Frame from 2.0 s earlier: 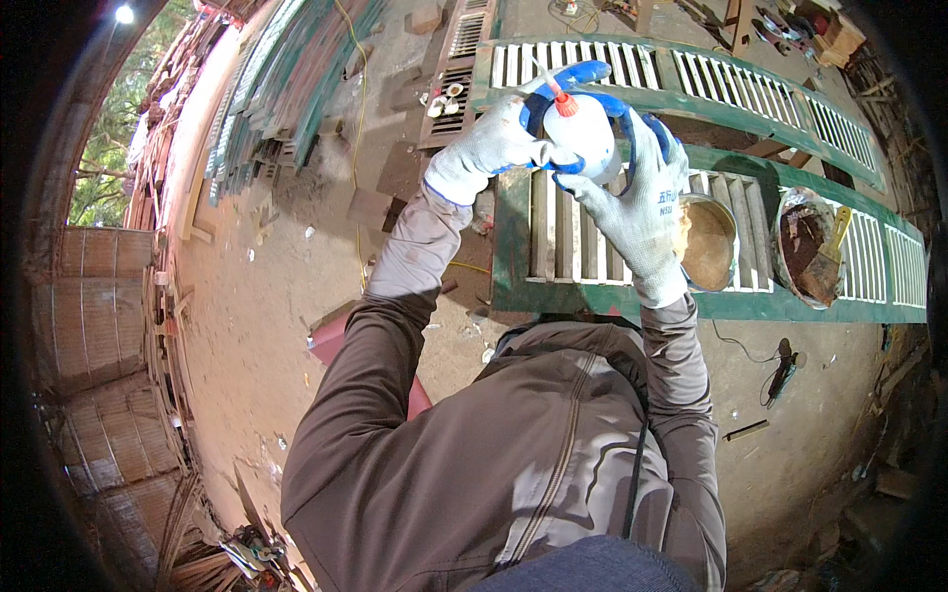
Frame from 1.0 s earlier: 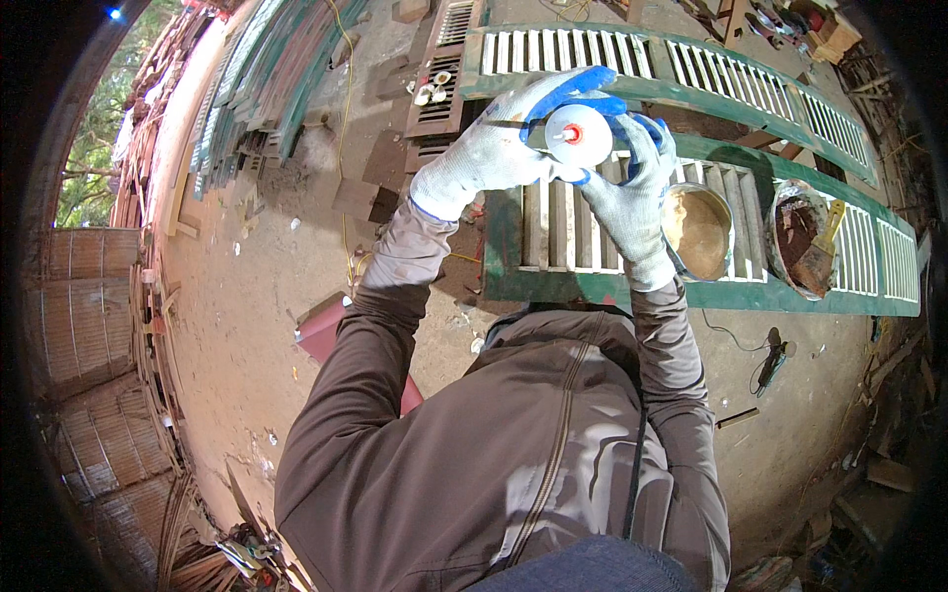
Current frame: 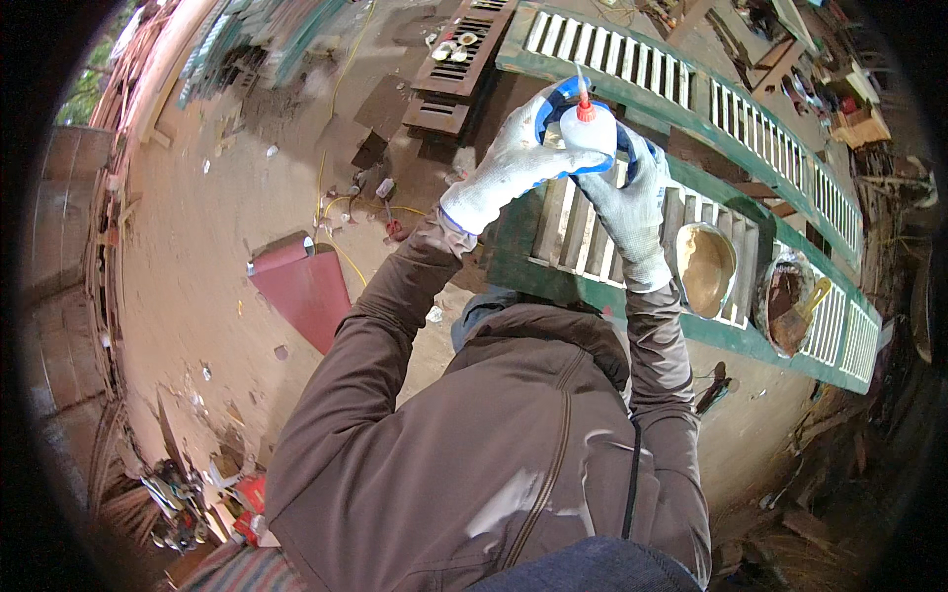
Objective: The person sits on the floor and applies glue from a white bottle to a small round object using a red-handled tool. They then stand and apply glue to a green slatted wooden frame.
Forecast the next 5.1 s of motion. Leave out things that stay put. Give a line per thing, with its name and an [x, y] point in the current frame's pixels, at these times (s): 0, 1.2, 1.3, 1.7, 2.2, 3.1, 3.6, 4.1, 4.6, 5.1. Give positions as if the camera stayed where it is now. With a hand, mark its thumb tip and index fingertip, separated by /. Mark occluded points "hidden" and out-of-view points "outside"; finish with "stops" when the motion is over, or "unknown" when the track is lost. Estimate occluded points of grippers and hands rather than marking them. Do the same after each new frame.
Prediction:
white glue bottle with red nozzle: [588, 136] [388, 210] [361, 257] [386, 344] [442, 336] [336, 314] [242, 345] [241, 402] [253, 376] [262, 374]
red-and-black-handled pliers: hidden [464, 241] [464, 241] [464, 241] [464, 241] [343, 242] [273, 316] [270, 359] [270, 368] [277, 375]
left hand: [598, 159]/[583, 88] [412, 227]/[355, 175] [387, 266]/[332, 235] [397, 341]/[362, 340] [450, 333]/[426, 338] [350, 317]/[311, 300] [255, 364]/[211, 301] [247, 424]/[219, 356] [265, 385]/[213, 335] [269, 387]/[232, 328]
right hand: [566, 173]/[606, 124] [499, 325]/[493, 287] [481, 363]/[470, 332] [493, 344]/[501, 333] [480, 260]/[490, 246] [384, 262]/[356, 238] [330, 304]/[272, 309] [333, 344]/[264, 356] [342, 374]/[274, 359] [348, 375]/[276, 368]

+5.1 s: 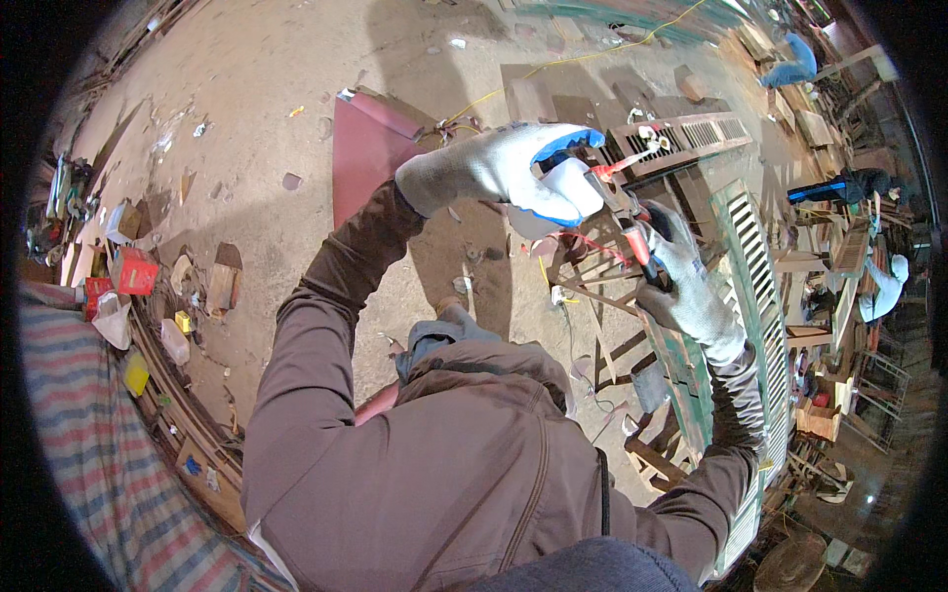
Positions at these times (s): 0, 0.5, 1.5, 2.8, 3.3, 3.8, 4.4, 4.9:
white glue bottle with red nozzle: [561, 197] [571, 170] [545, 198] [594, 154] [587, 146] [594, 173] [589, 186] [566, 175]
red-and-black-handled pliers: [633, 228] [629, 205] [628, 209] [643, 187] [631, 178] [653, 196] [661, 214] [616, 244]
left hand: [565, 215]/[598, 142] [581, 198]/[572, 105] [551, 208]/[593, 161] [600, 181]/[590, 97] [594, 175]/[577, 91] [600, 195]/[614, 136] [597, 210]/[621, 155] [569, 199]/[577, 136]
right hand: [643, 287]/[631, 222] [635, 256]/[626, 203] [650, 263]/[626, 199] [648, 243]/[640, 190] [637, 231]/[630, 184] [667, 251]/[650, 193] [674, 266]/[655, 202] [632, 273]/[631, 245]

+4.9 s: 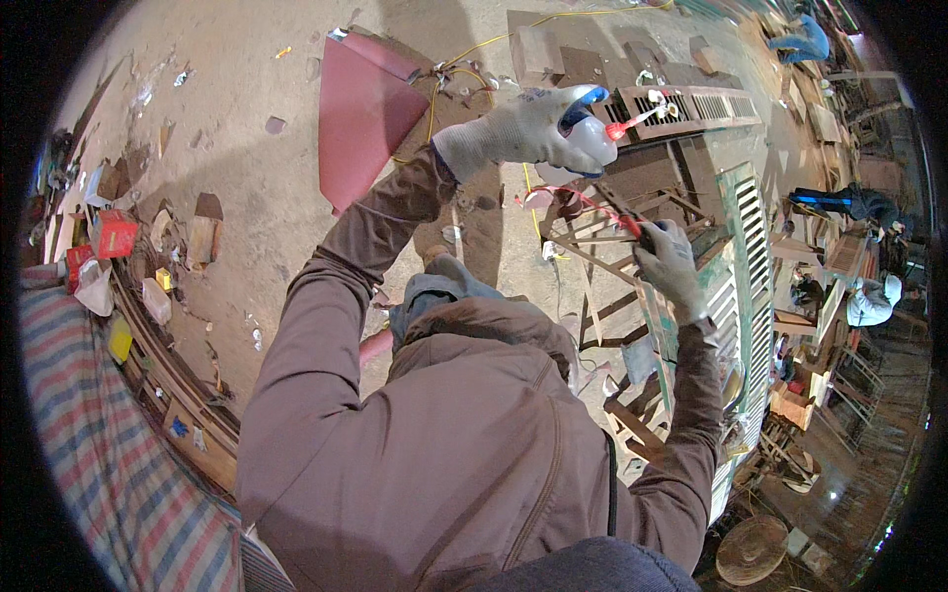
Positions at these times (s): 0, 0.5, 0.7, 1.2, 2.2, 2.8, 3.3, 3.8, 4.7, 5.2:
white glue bottle with red nozzle: [588, 145] [610, 181] [625, 198] [645, 204] [669, 211] [676, 192] [690, 203] [713, 234] [720, 319] [713, 297]
left hand: [589, 172]/[604, 104] [616, 208]/[639, 141] [633, 232]/[662, 163] [648, 235]/[666, 145] [679, 248]/[690, 142] [681, 221]/[690, 126] [696, 237]/[710, 138] [719, 260]/[743, 175] [676, 278]/[678, 224] [634, 228]/[638, 206]
right hand: [638, 250]/[640, 221] [658, 189]/[656, 160] [664, 190]/[657, 166] [674, 194]/[678, 192] [708, 196]/[710, 192] [702, 191]/[705, 189] [713, 205]/[717, 197] [759, 291]/[799, 232] [705, 323]/[731, 321] [709, 292]/[716, 302]

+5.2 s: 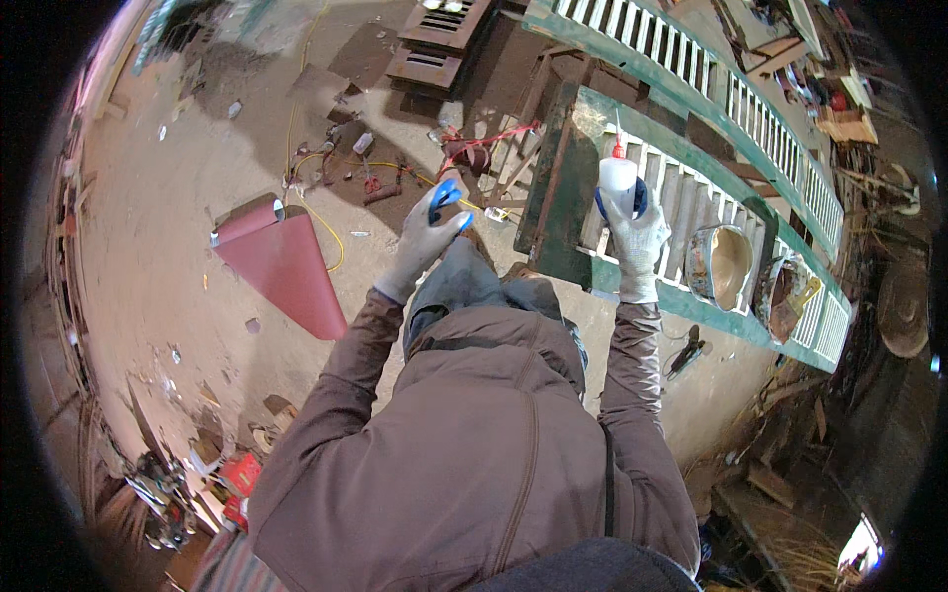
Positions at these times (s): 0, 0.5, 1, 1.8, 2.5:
left hand: [462, 216]/[450, 185] [486, 173]/[479, 139] [484, 180]/[478, 145] [476, 188]/[471, 150] [477, 185]/[478, 149]

